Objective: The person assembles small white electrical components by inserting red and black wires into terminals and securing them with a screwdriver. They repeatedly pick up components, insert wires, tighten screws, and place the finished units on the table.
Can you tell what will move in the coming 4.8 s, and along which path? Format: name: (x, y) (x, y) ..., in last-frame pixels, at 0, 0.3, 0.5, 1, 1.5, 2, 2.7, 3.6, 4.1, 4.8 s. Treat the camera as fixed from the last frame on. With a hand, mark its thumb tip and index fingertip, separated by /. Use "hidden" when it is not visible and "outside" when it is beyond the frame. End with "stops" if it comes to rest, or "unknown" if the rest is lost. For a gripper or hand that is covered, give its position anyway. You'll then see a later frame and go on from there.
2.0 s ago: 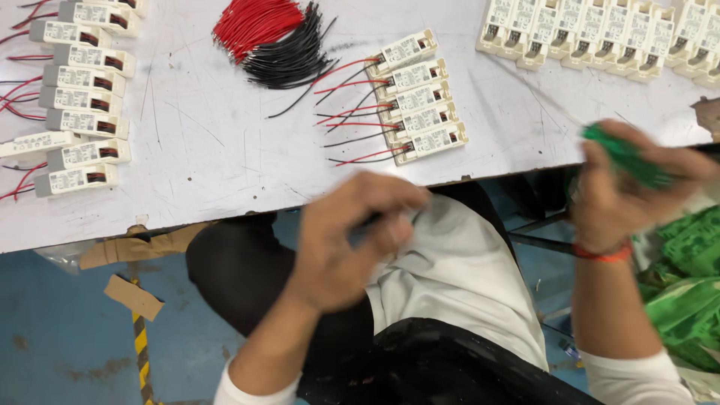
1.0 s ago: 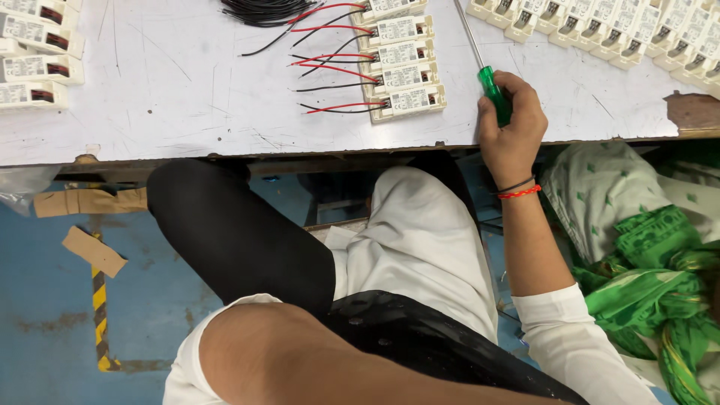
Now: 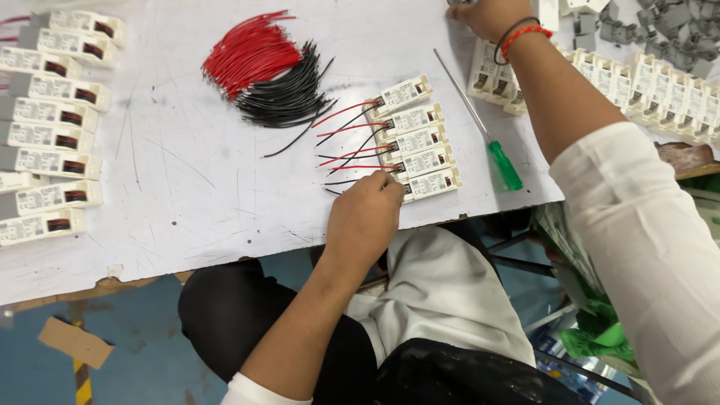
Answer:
white module with red and black wires: (429, 185) (428, 188) (432, 191) (438, 199) (436, 196) (436, 195) (433, 198) (426, 218) (432, 230) (404, 251)
small gray plastic cover: (459, 2) (480, 21) (466, 157) (419, 205) (417, 199) (419, 198) (419, 200) hidden hidden hidden
left hand: (396, 196)/(397, 196) (396, 198)/(398, 195) (402, 203)/(402, 196) (401, 201)/(401, 195) (400, 200)/(403, 195) (402, 201)/(405, 195) (407, 203)/(403, 191) (408, 233)/(412, 206) unknown
right hand: (455, 5)/(467, 9) (473, 49)/(481, 46) (466, 167)/(453, 152) (426, 222)/(414, 195) (422, 217)/(418, 197) (422, 218)/(420, 197) (426, 218)/(421, 201) (430, 232)/(436, 202) (421, 241)/(422, 214) (443, 174)/(413, 230)

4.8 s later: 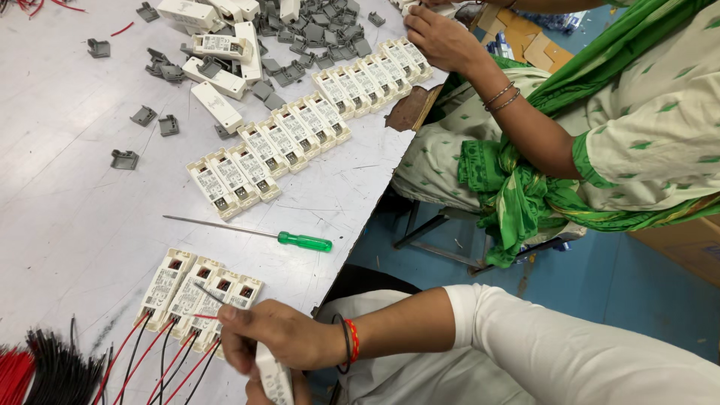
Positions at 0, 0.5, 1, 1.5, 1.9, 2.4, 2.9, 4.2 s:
white module with red and black wires: (273, 377) (269, 362) (253, 393) outside outside outside stops
white module with red and black wires: (238, 301) (238, 301) (238, 301) (238, 301) (238, 301) (238, 301) (232, 308) (255, 309)
small gray plastic cover: hidden (261, 327) outside outside hidden hidden hidden hidden
small gray plastic cover: (124, 160) (124, 160) (124, 160) (124, 160) (124, 160) (124, 160) (134, 174) (205, 368)
left hand: (286, 362)/(258, 361) (287, 356)/(261, 355) (279, 375)/(250, 377) outside outside (189, 372)/(169, 363) (206, 359)/(208, 351) (228, 347)/(225, 341)
right hand: (230, 307)/(255, 363) (236, 268)/(248, 325) (258, 253)/(248, 292) (283, 244)/(284, 261) (291, 249)/(294, 264) (140, 149)/(142, 131) (151, 166)/(148, 154) (251, 344)/(233, 332)

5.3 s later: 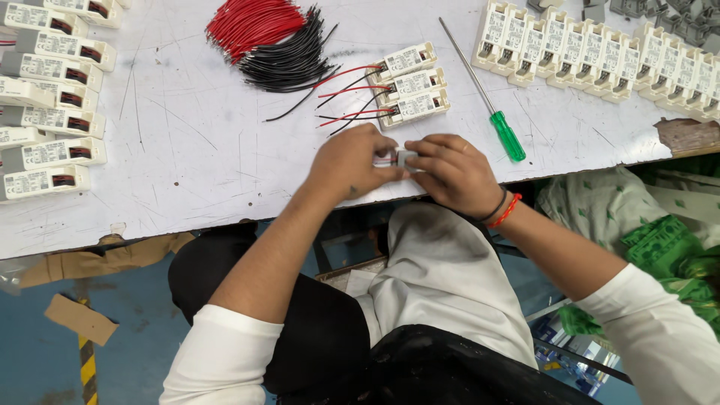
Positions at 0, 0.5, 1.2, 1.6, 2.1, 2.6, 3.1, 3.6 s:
white module with red and black wires: (421, 163) (412, 165) (428, 148) (430, 156) (433, 160) (438, 164) (441, 161) (444, 160)
small gray plastic cover: (406, 160) (399, 158) (436, 136) (436, 150) (438, 155) (411, 157) (414, 163) (416, 162)
left hand: (400, 174)/(391, 146) (400, 173)/(401, 147) (397, 157)/(393, 148) (395, 163)/(390, 163) stops
right hand: (409, 173)/(410, 156) (415, 169)/(405, 150) (439, 142)/(435, 123) (442, 144)/(441, 129) (445, 155)/(444, 142) (425, 174)/(421, 156) (418, 177)/(415, 158) (423, 177)/(416, 162)

